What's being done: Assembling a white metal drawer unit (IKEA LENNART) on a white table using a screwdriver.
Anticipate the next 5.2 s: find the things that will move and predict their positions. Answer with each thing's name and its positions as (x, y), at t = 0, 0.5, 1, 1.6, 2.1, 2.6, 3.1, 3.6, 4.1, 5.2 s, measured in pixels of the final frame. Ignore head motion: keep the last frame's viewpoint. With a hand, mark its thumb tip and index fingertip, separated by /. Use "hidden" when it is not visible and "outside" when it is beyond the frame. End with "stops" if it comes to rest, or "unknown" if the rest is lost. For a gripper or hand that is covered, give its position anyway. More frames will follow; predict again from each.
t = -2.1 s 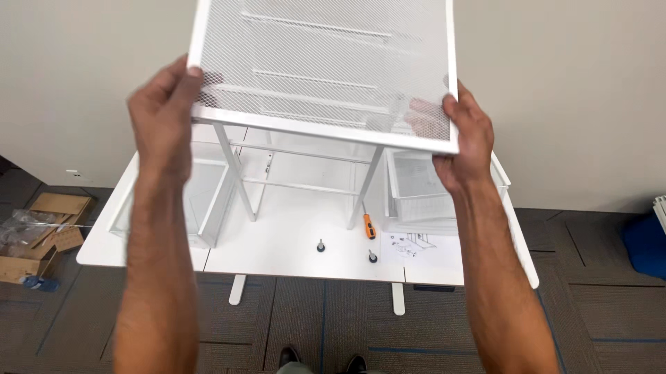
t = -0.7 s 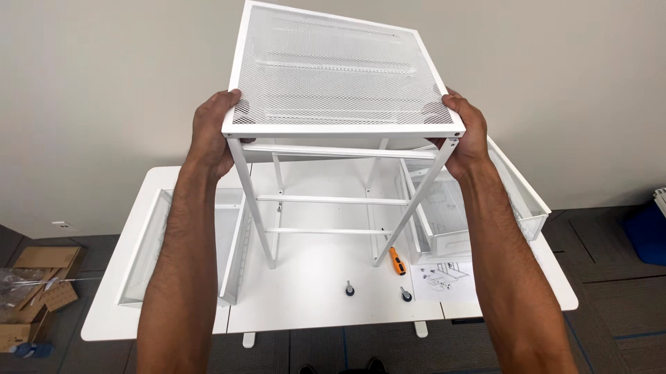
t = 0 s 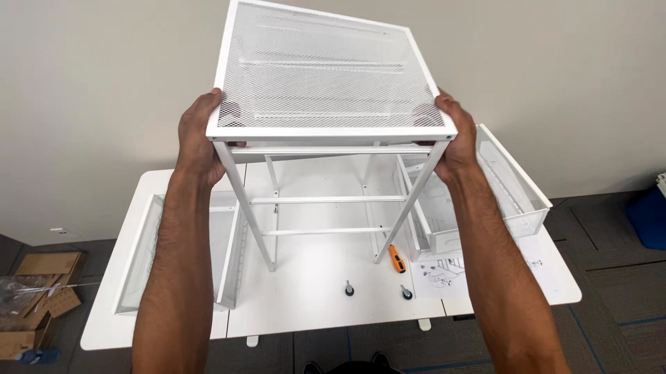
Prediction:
white mesh top panel: (325, 71) (327, 77) (329, 75) (326, 95) stops
orange and black screwdriver: (395, 257) (395, 257) (395, 257) (395, 257) (395, 257) (396, 255) (421, 264) (508, 322) (480, 289) (353, 352)
small dark screw: hidden hidden hidden hidden hidden hidden hidden hidden (420, 274) (311, 309)
left hand: (219, 94)/(225, 104) (218, 100)/(233, 106) (222, 94)/(234, 106) (182, 116)/(191, 107) (326, 288)/(324, 281) (364, 306)/(365, 303) (388, 290)/(385, 300) (425, 279)/(419, 269) (416, 275)/(418, 272) (310, 321)/(317, 298)
right hand: (439, 99)/(427, 89) (454, 90)/(429, 84) (453, 94)/(437, 76) (490, 122)/(499, 99) (414, 293)/(417, 283) (400, 272)/(398, 256) (423, 282)/(418, 269) (509, 330)/(511, 326) (483, 299)/(476, 292) (367, 367)/(362, 347)

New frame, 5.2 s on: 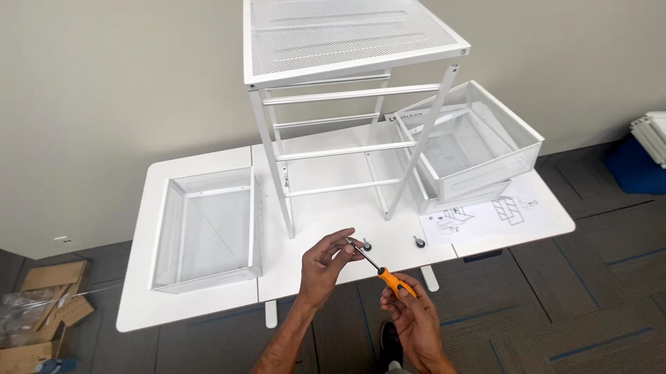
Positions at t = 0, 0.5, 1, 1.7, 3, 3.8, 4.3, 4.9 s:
white mesh top panel: (343, 31) (343, 31) (343, 31) (335, 31) (330, 28) stops
orange and black screwdriver: (389, 277) (422, 241) (484, 181) (528, 152) (509, 99) (508, 98) (505, 95) (502, 98)
small dark screw: (350, 240) (370, 210) (426, 153) (466, 114) (466, 65) (471, 61) stops
left hand: (351, 249)/(354, 231) (260, 152)/(245, 142) (418, 77)/(414, 79) (438, 57)/(460, 75) (435, 67)/(451, 85) (432, 69)/(439, 89) (433, 70)/(434, 91) (431, 73)/(426, 86)
right hand: (401, 291)/(394, 277) (432, 254)/(427, 240) (490, 199)/(485, 188) (521, 178)/(526, 164) (498, 124)/(512, 109) (490, 121)/(511, 107) (486, 126)/(500, 115) (481, 132)/(505, 108)

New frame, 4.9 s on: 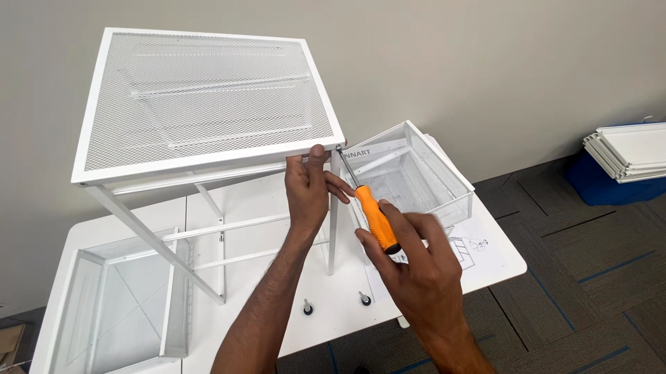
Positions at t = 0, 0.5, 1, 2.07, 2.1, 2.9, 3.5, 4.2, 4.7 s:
right hand: (362, 231)/(382, 204) (361, 241)/(375, 222) (355, 238)/(380, 215) (359, 231)/(369, 213) (357, 232)/(368, 216) (369, 233)/(376, 221) (377, 216)/(399, 184) (368, 226)/(386, 208) (363, 234)/(375, 204)

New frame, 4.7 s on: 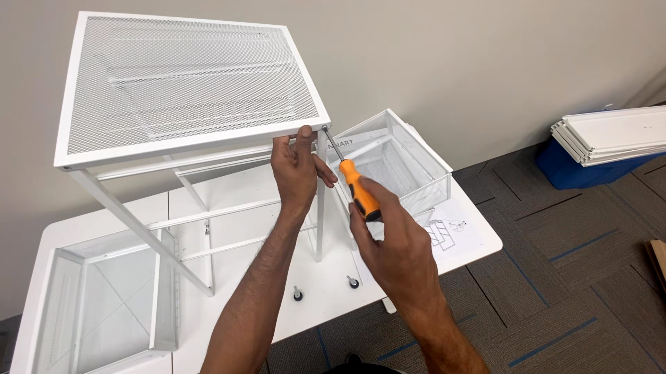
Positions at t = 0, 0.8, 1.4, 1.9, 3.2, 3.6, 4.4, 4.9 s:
right hand: (350, 207)/(360, 177) (352, 210)/(367, 184) (358, 206)/(359, 176) (362, 191)/(366, 174) (360, 191)/(380, 155) (350, 204)/(355, 177) (352, 204)/(370, 179) (339, 208)/(355, 180)

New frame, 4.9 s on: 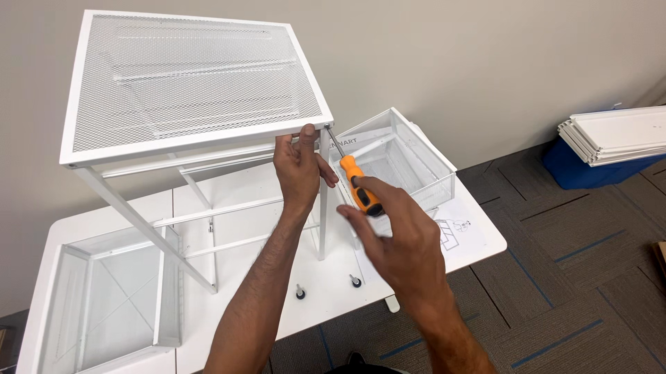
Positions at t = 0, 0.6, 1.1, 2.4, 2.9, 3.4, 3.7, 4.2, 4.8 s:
orange and black screwdriver: (353, 171) (359, 169) (357, 172) (362, 167) (361, 166) (393, 243) (414, 275) (426, 272) (391, 262)
left hand: (307, 128)/(311, 135) (305, 128)/(310, 136) (307, 125)/(312, 134) (307, 130)/(313, 137) (308, 129)/(314, 136) (268, 173)/(289, 169) (349, 259)/(350, 265) (366, 272)/(374, 255) (349, 259)/(353, 256)
right hand: (341, 208)/(357, 180) (358, 189)/(378, 163) (358, 200)/(372, 175) (361, 188)/(377, 162) (358, 184)/(382, 164) (400, 249)/(406, 242) (418, 279)/(420, 273) (430, 275)/(431, 273) (396, 266)/(397, 262)

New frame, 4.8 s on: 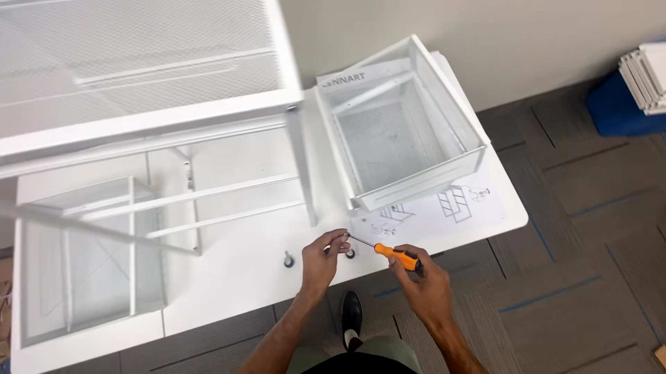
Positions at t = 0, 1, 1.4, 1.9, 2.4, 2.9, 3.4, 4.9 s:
orange and black screwdriver: (387, 252) outside (179, 369) (185, 330) outside outside outside outside
small dark screw: (347, 235) outside (56, 371) (93, 297) outside outside outside outside
left hand: (340, 237)/(346, 232) outside/(90, 362) outside/(58, 350) outside outside outside outside outside
right hand: (392, 260)/(394, 252) outside/(194, 371) outside/(196, 359) (200, 360)/(205, 320) outside outside outside outside

